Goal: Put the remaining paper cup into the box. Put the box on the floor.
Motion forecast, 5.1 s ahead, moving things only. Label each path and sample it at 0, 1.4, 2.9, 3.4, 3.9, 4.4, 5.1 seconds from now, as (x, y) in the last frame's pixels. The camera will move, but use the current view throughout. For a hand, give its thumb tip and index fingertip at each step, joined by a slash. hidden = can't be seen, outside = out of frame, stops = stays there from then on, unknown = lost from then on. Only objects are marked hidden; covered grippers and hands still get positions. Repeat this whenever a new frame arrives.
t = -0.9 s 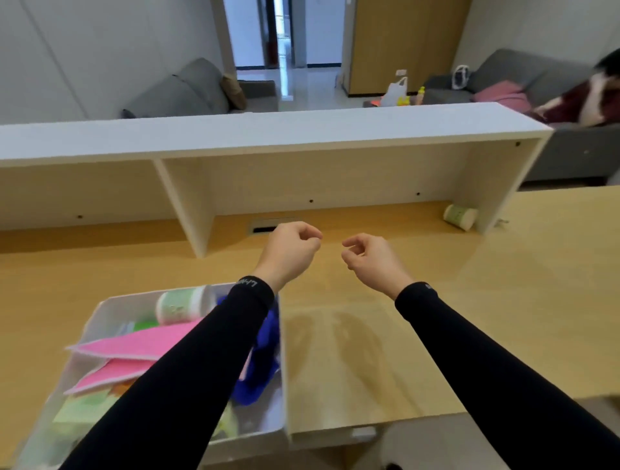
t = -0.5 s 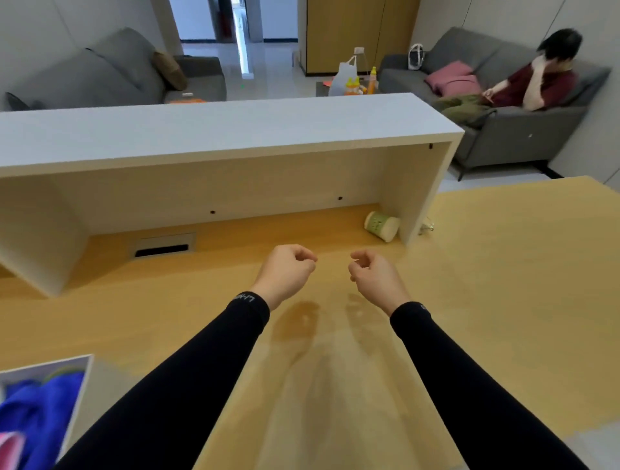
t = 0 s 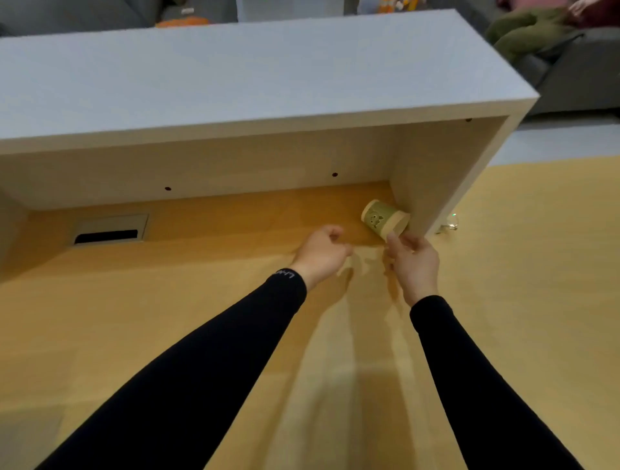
green and white paper cup: (385, 219) outside outside outside outside hidden hidden
white cardboard box with cloths and supplies: outside outside outside (41, 418) outside outside outside
left hand: (351, 246)/(343, 229) outside outside outside outside unknown
right hand: (389, 233)/(399, 233) outside outside outside outside unknown

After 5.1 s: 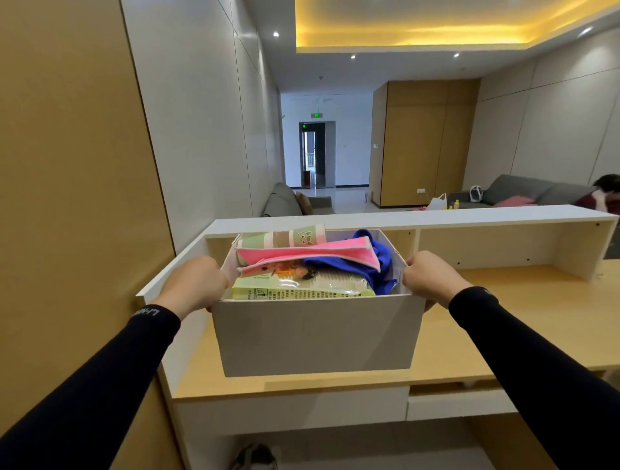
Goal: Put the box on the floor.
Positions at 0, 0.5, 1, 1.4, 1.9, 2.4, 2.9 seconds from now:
green and white paper cup: (256, 241) (257, 231) (268, 252) (269, 297) (259, 397) (276, 448) outside
white cardboard box with cloths and supplies: (316, 296) (316, 288) (321, 309) (322, 347) (311, 443) outside outside
left hand: (222, 273)/(216, 289) (228, 255)/(214, 279) (234, 282)/(227, 301) (247, 320)/(232, 359) (224, 450)/outside outside outside
right hand: (407, 274)/(402, 284) (412, 265)/(409, 275) (416, 288)/(411, 298) (409, 339)/(403, 344) (397, 452)/(389, 457) outside outside

